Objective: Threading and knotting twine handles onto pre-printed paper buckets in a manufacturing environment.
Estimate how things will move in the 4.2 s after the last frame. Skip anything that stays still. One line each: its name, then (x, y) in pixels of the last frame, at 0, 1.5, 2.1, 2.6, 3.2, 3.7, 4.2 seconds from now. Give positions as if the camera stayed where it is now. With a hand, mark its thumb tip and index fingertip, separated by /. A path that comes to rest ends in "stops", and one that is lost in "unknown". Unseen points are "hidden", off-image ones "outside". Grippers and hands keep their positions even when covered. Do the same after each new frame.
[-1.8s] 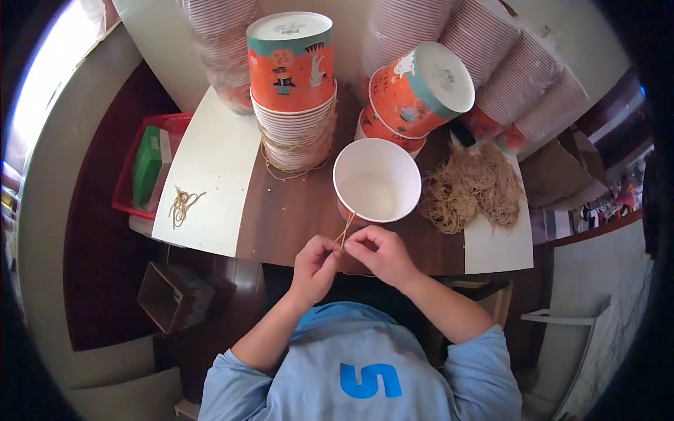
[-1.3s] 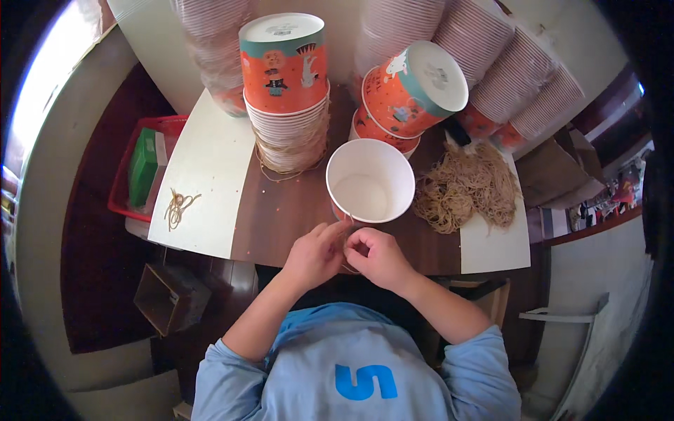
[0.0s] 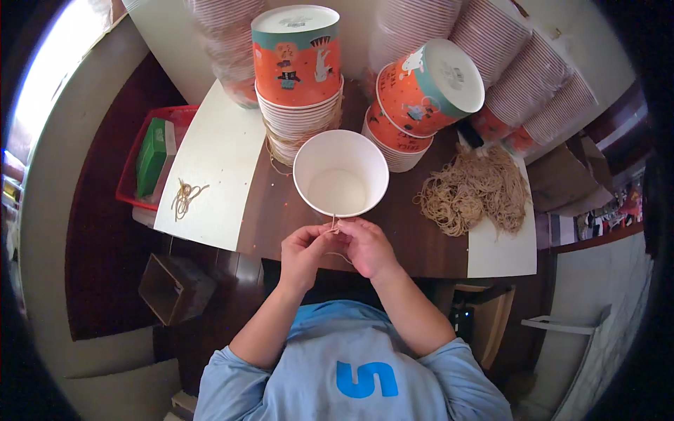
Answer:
orange and teal printed paper bucket: (340, 175) (322, 179) (318, 176) (356, 216) (369, 213) stops
piece of tan twine: (333, 230) (332, 232) (338, 251) (316, 252) (331, 230) (353, 235) (359, 254)
left hand: (329, 232)/(331, 230) (324, 234)/(327, 234) (332, 280)/(337, 277) (236, 263)/(239, 266) (331, 205)/(344, 223) (334, 245)/(342, 255) (339, 261)/(341, 267)
right hand: (341, 224)/(333, 222) (353, 217)/(360, 215) (342, 229)/(340, 220) (405, 245)/(403, 240) (344, 233)/(339, 218) (368, 232)/(367, 223) (350, 262)/(343, 248)

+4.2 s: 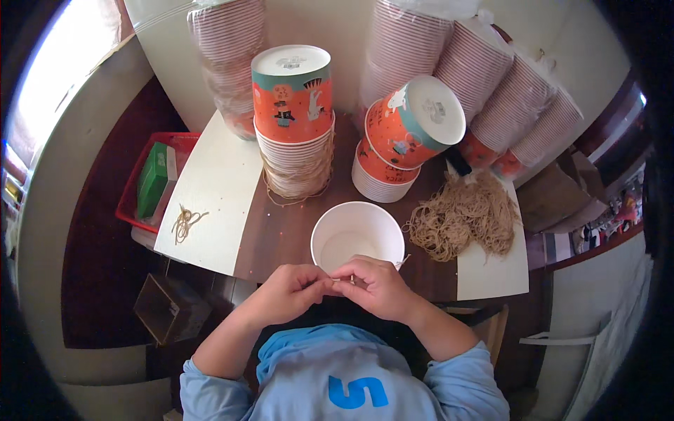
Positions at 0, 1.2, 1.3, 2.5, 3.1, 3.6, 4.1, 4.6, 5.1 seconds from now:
orange and teal printed paper bucket: (357, 240) (340, 270) (340, 271) (356, 265) (364, 262) (363, 262) (365, 263) (356, 224) (362, 240)
piece of tan twine: (348, 279) (359, 281) (358, 281) (382, 269) (413, 265) (413, 265) (414, 260) (329, 271) (324, 275)
left hand: (329, 285)/(331, 291) (313, 237)/(317, 236) (314, 237)/(317, 236) (327, 251)/(318, 241) (310, 250)/(315, 250) (310, 251)/(314, 248) (312, 260)/(318, 253) (310, 281)/(313, 283) (330, 276)/(335, 270)
right hand: (339, 286)/(333, 274) (374, 243)/(378, 244) (374, 244)/(377, 245) (375, 233)/(378, 231) (334, 249)/(336, 247) (330, 248)/(333, 248) (326, 252)/(328, 253) (372, 252)/(367, 244) (330, 269)/(332, 263)

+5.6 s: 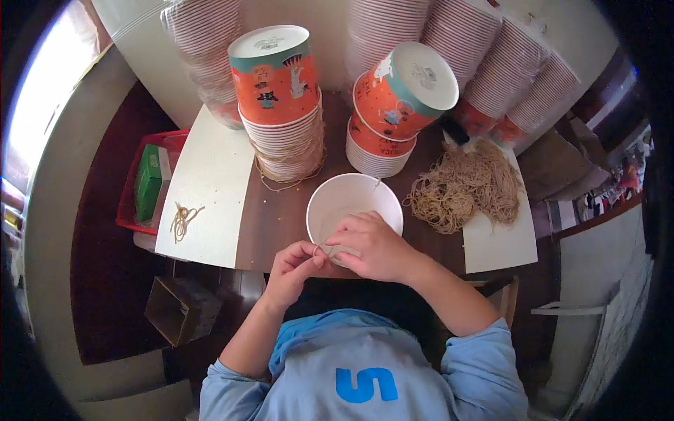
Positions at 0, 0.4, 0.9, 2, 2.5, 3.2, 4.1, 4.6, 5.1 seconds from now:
orange and teal printed paper bucket: (354, 217) (350, 216) (329, 205) (301, 209) (301, 212) (300, 211) (299, 210) (299, 203) (291, 215)
piece of tan twine: (324, 250) (321, 259) (322, 252) (311, 257) (310, 257) (309, 258) (310, 259) (305, 256) (297, 269)
left hand: (318, 258)/(321, 257) (316, 269)/(314, 262) (316, 259)/(313, 257) (314, 268)/(309, 259) (308, 268)/(305, 264) (301, 263)/(300, 260) (306, 264)/(310, 265) (300, 268)/(298, 266) (284, 278)/(284, 282)
right hand: (341, 257)/(337, 250) (342, 267)/(342, 263) (340, 260)/(340, 259) (324, 256)/(314, 257) (321, 256)/(312, 256) (328, 253)/(319, 251) (324, 250)/(326, 251) (323, 264)/(324, 250) (318, 258)/(316, 253)

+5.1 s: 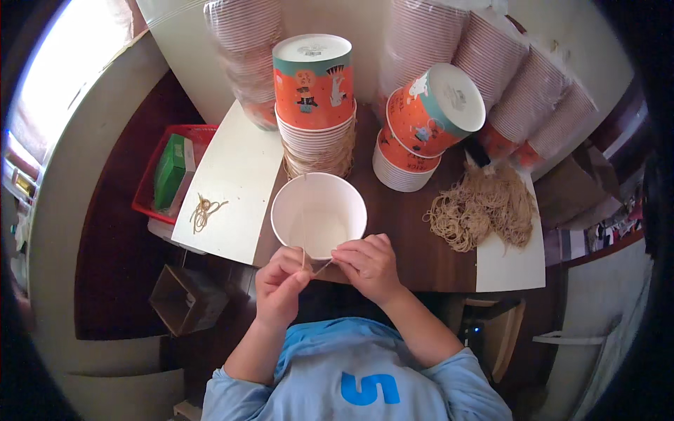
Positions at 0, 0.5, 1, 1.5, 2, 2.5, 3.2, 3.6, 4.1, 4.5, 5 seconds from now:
orange and teal printed paper bucket: (319, 216) (346, 215) (245, 81) (309, 52) (314, 79) stops
orange and teal printed paper bucket: (435, 111) (435, 111) (435, 111) (435, 111) (434, 112) (512, 72) (358, 234) (364, 232) stops
piece of tan twine: hidden hidden hidden hidden hidden hidden hidden hidden (444, 211) (445, 248) (398, 254)
left hand: (307, 275)/(306, 279) (287, 258)/(295, 262) (249, 177)/(176, 117) (315, 89)/(269, 53) (313, 154)/(276, 118) (347, 238)/(334, 213) (336, 278)/(332, 267) (335, 275)/(338, 252) (380, 260)/(382, 233) (422, 284)/(437, 274) (361, 278)/(367, 297)
right hand: (339, 261)/(338, 255) (375, 187)/(383, 175) (354, 154)/(339, 70) (336, 87)/(347, 50) (419, 127)/(437, 108) (544, 131)/(558, 125) (434, 213)/(436, 206) (428, 212)/(429, 207) (477, 193)/(475, 192) (471, 204)/(469, 202) (444, 230)/(447, 206)

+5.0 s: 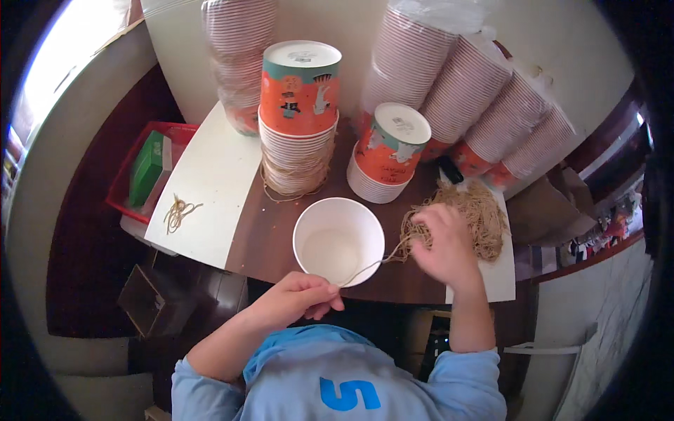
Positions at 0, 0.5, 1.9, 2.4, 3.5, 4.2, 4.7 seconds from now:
piece of tan twine: (371, 265) (343, 281) (339, 289) (311, 221) (305, 225) (305, 225) (303, 231)
left hand: (334, 287)/(339, 306) (330, 268)/(349, 288) (327, 298)/(333, 289) (292, 220)/(294, 212) (297, 228)/(300, 218) (296, 227)/(300, 219) (295, 233)/(300, 226)
right hand: (417, 244)/(420, 221) (351, 282)/(347, 276) (345, 290)/(346, 285) (314, 223)/(316, 226) (310, 224)/(312, 229) (309, 223)/(312, 228) (306, 230)/(310, 235)

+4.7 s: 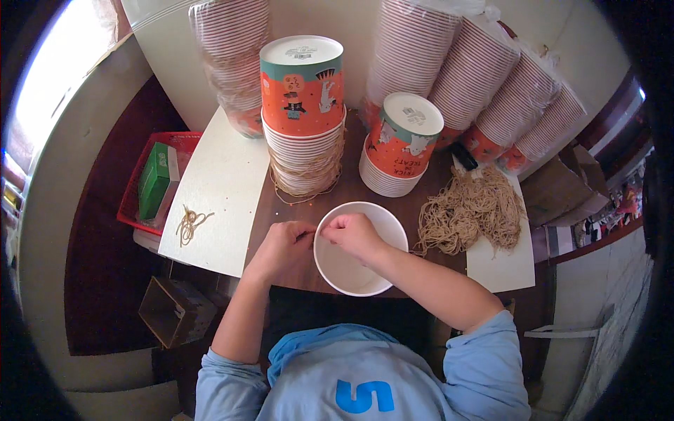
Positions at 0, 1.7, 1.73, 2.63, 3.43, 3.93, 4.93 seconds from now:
orange and teal printed paper bucket: (361, 249) (342, 202) stops
piece of tan twine: (319, 233) (346, 268) (346, 267) (331, 248) (324, 253) (329, 254) (330, 252)
left hand: (312, 237)/(316, 229) (336, 268)/(343, 244) (336, 267)/(344, 244) (327, 257)/(323, 250) (321, 260)/(322, 263) (324, 262)/(323, 261) (329, 268)/(323, 263)
right hand: (323, 231)/(327, 236) (344, 287)/(340, 295) (344, 289)/(342, 296) (343, 251)/(343, 246) (329, 261)/(320, 258) (338, 254)/(329, 257) (338, 254)/(327, 255)

